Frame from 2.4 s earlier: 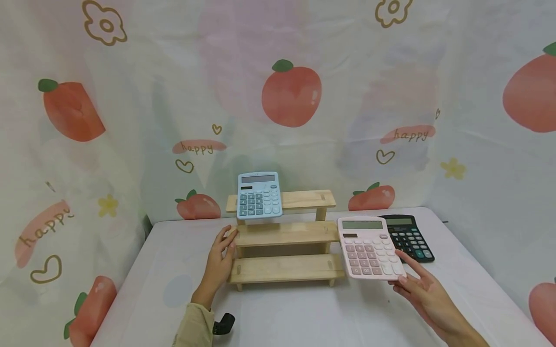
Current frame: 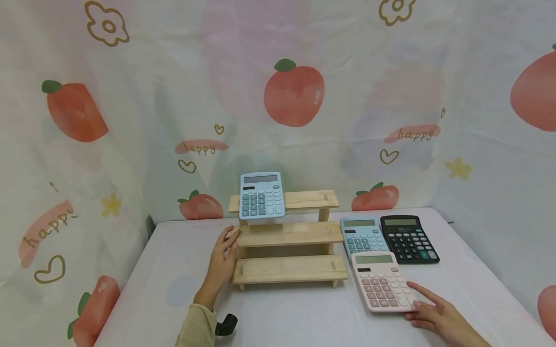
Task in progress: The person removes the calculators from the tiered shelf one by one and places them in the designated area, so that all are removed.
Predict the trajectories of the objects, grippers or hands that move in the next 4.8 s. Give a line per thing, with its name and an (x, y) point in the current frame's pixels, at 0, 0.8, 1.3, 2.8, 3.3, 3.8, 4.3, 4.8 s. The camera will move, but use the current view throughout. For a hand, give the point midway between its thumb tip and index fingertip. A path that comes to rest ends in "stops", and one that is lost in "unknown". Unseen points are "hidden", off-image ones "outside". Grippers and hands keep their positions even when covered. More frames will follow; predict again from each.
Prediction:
right hand: (420, 291) (425, 291) (426, 278) (354, 236) (334, 231) (325, 227) (316, 223) (304, 214)

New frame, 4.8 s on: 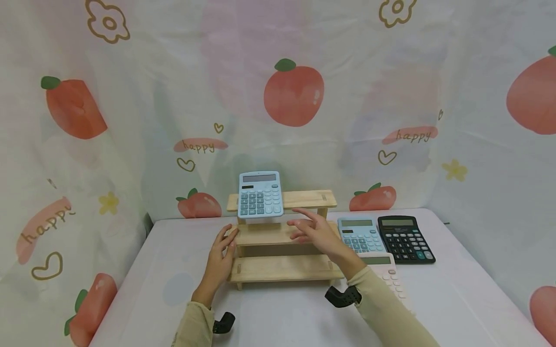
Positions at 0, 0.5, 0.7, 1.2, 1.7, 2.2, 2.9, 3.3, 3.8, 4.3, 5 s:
light blue calculator: (260, 194) (260, 194) (260, 194) (260, 194) (261, 195) (262, 196) (267, 199) (272, 202) (279, 208) (288, 214) (304, 221)
right hand: (302, 214) (294, 204) (291, 202) (288, 202) (288, 203) (291, 204) (297, 206) (303, 210) (310, 217) (320, 223) (336, 230)

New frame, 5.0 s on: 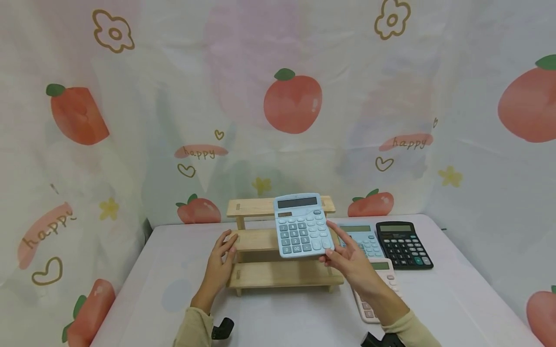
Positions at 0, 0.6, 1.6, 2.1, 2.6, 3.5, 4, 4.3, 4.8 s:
light blue calculator: (303, 226) (321, 233) (336, 238) (346, 241) (359, 246) (384, 256) (396, 257) (405, 258) (421, 265)
right hand: (335, 234) (355, 243) (372, 247) (381, 251) (393, 255) (419, 264) (433, 267) (443, 271) (456, 275)

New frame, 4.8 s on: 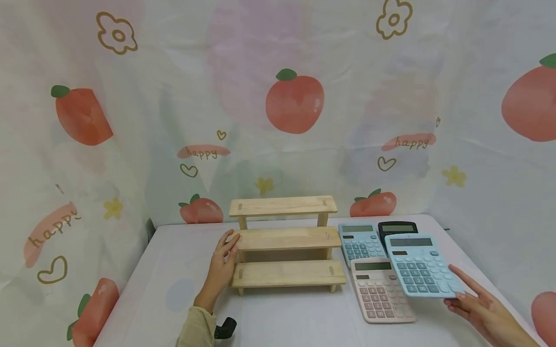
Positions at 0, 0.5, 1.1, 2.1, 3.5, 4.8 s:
light blue calculator: (423, 265) (436, 274) (433, 281) (430, 284) (431, 287) (432, 289)
right hand: (459, 275) (473, 286) (472, 291) (467, 292) (469, 297) (475, 296)

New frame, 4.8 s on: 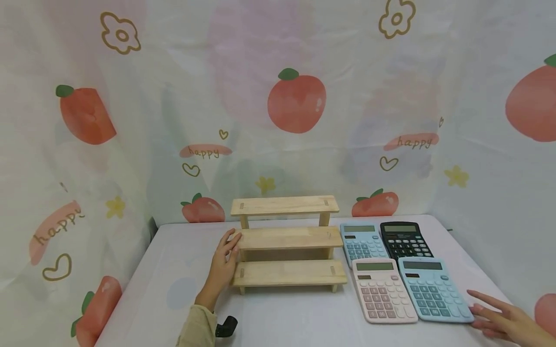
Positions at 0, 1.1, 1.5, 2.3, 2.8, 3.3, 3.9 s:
right hand: (477, 298) (457, 272) (448, 268) (409, 251) (389, 240) (372, 233) (350, 222)

